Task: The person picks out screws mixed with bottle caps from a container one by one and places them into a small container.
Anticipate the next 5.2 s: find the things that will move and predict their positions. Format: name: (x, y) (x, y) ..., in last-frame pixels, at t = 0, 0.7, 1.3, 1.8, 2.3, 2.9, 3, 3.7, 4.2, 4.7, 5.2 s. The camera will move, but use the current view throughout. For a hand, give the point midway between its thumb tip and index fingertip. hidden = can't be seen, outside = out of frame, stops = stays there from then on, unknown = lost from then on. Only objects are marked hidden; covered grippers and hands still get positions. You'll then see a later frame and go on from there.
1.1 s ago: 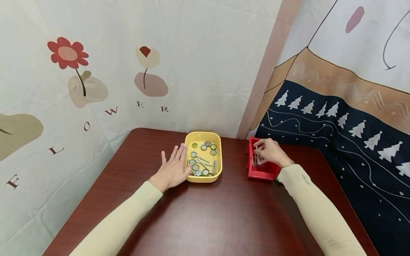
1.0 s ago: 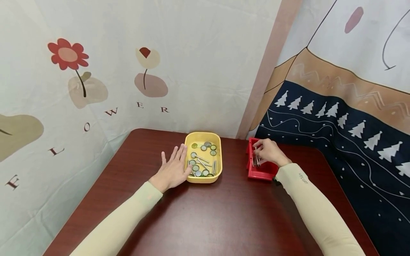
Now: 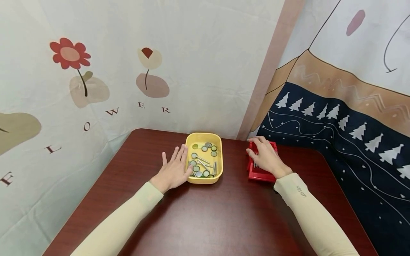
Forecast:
right hand: (242, 146) (224, 151) (206, 154) (196, 157) (191, 162) (193, 165) (194, 165) (193, 160) (193, 159) (196, 159) (200, 158)

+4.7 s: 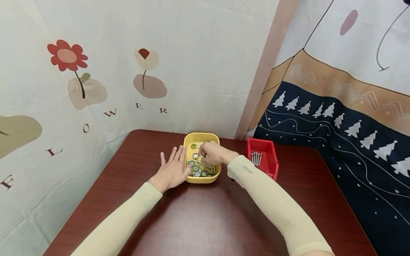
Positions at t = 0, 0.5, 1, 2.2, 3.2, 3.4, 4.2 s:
long silver screw: (203, 159) (207, 158) (213, 158) (229, 159) (245, 156) (249, 155) (256, 154)
right hand: (194, 159) (198, 158) (202, 157) (218, 156) (235, 153) (238, 152) (247, 149)

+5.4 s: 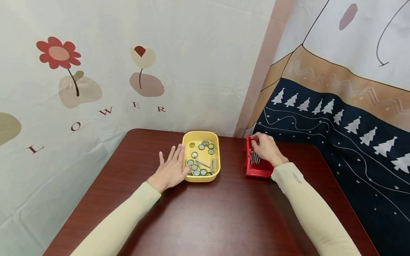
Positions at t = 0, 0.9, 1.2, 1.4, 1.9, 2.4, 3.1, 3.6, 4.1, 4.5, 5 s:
long silver screw: (202, 163) (202, 163) (202, 163) (202, 163) (202, 163) hidden hidden (200, 154) (203, 153) (209, 154) (218, 155)
right hand: (246, 140) (217, 148) (209, 153) (204, 156) (203, 167) (197, 166) (195, 165) (192, 158) (194, 154) (198, 155) (206, 155)

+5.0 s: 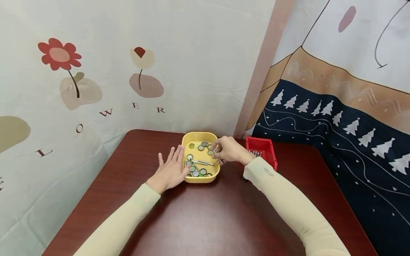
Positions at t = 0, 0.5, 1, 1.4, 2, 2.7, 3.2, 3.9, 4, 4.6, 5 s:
long silver screw: (218, 156) (225, 156) (234, 155) (241, 153) (249, 152) (259, 152) (261, 157) stops
right hand: (206, 155) (213, 154) (222, 152) (229, 150) (239, 148) (248, 148) (253, 151) (247, 143) (242, 143) (217, 150) (203, 155)

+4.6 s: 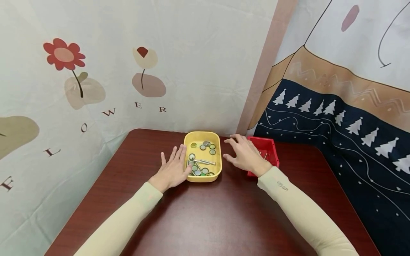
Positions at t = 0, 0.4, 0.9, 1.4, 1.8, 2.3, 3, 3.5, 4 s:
long silver screw: (208, 162) (208, 162) hidden hidden hidden (199, 153) (202, 154) (212, 153) (220, 154)
right hand: (219, 149) (205, 154) (194, 160) (194, 163) (195, 162) (194, 158) (195, 156) (203, 153) (210, 152)

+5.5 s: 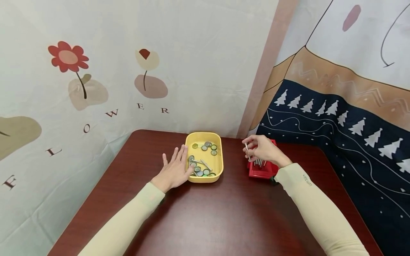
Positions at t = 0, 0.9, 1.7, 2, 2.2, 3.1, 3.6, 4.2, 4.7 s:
long silver screw: (247, 151) (259, 151) (255, 153) (255, 155) hidden hidden hidden hidden hidden
right hand: (238, 149) (250, 146) (248, 145) (248, 138) (240, 137) (202, 156) (190, 166) (188, 163) (195, 165)

